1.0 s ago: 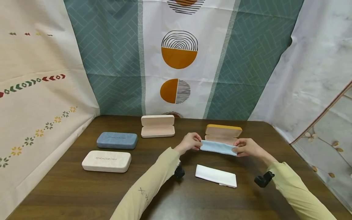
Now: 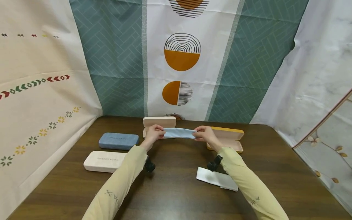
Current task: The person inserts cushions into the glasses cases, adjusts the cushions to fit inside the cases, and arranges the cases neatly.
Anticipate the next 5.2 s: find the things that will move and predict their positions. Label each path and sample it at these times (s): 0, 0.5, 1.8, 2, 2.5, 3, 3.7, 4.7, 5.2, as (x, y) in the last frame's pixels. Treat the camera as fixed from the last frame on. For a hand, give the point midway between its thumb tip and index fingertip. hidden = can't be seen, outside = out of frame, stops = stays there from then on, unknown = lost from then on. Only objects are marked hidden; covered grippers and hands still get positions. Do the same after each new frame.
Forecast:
light blue cloth: (179, 133) (163, 129) (150, 126) (150, 126) (159, 129) stops
white glasses case: (159, 124) (159, 124) (159, 124) (159, 124) (159, 124) (159, 127) (163, 128) (168, 128) (169, 128)
left hand: (163, 131) (149, 129) (142, 130) (142, 130) (140, 126) (144, 121) (151, 121) (152, 120) (154, 121)
right hand: (192, 133) (178, 128) (170, 129) (170, 129) (172, 126) (172, 120) (177, 119) (182, 121) (181, 120)

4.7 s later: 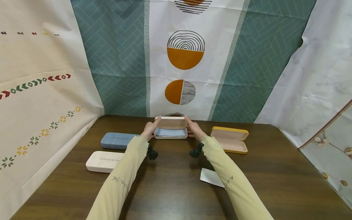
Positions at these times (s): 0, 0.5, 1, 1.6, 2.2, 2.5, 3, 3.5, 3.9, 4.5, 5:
left hand: (154, 120) (156, 120) (156, 120) (157, 122) (157, 124) (157, 124) (157, 124) (157, 125) (156, 125) (158, 128) (157, 129)
right hand: (185, 121) (184, 120) (184, 120) (184, 124) (184, 125) (183, 125) (182, 126) stops

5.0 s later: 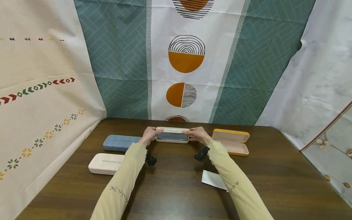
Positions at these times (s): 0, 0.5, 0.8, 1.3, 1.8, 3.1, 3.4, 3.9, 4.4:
white glasses case: (173, 135) (172, 135) (172, 135) (173, 135) (173, 135) (179, 144) stops
left hand: (158, 131) (158, 130) (158, 130) (159, 132) (158, 135) (162, 146) (163, 147) (163, 148) (162, 136)
right hand: (185, 131) (185, 131) (185, 131) (184, 133) (184, 135) (192, 145) (192, 146) (192, 147) (202, 144)

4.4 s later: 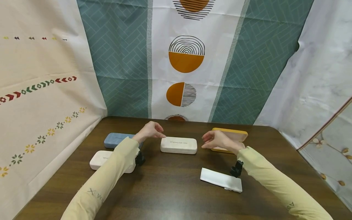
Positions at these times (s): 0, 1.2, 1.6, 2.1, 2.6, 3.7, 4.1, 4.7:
white cloth: (221, 180) (223, 178) (222, 179) (222, 175) (222, 162) (228, 143) stops
left hand: (162, 135) (206, 169) (204, 172) (204, 169) (205, 157) (210, 140) (214, 140) (213, 142)
right hand: (201, 143) (233, 176) (233, 180) (233, 176) (234, 161) (240, 144) stops

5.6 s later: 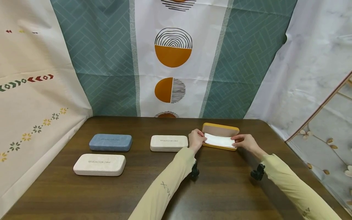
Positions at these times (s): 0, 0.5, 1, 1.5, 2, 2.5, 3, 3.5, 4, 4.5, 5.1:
yellow glasses case: (220, 136) (220, 136) (220, 137) (219, 137) (220, 138) (220, 140) (220, 142) (220, 145) stops
left hand: (203, 138) (202, 134) (205, 126) (205, 126) (206, 127) (205, 130) (205, 132) (206, 133) (206, 136) (207, 137) (206, 140)
right hand: (231, 142) (233, 139) (239, 128) (235, 128) (236, 130) (235, 133) (236, 136) (237, 141) (236, 142) (236, 143) (236, 146)

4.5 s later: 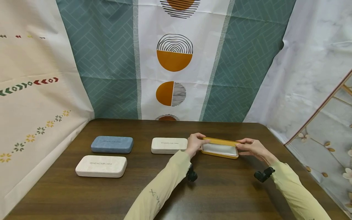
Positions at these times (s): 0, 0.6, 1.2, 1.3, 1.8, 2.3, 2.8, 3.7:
yellow glasses case: (220, 148) (220, 148) (223, 150) (224, 152) (220, 161) (205, 165) (187, 167) (169, 168)
left hand: (207, 139) (206, 142) (208, 150) (209, 152) (204, 162) (188, 167) (169, 168) (150, 167)
right hand: (236, 145) (236, 148) (237, 151) (238, 152) (234, 158) (219, 162) (203, 164) (186, 166)

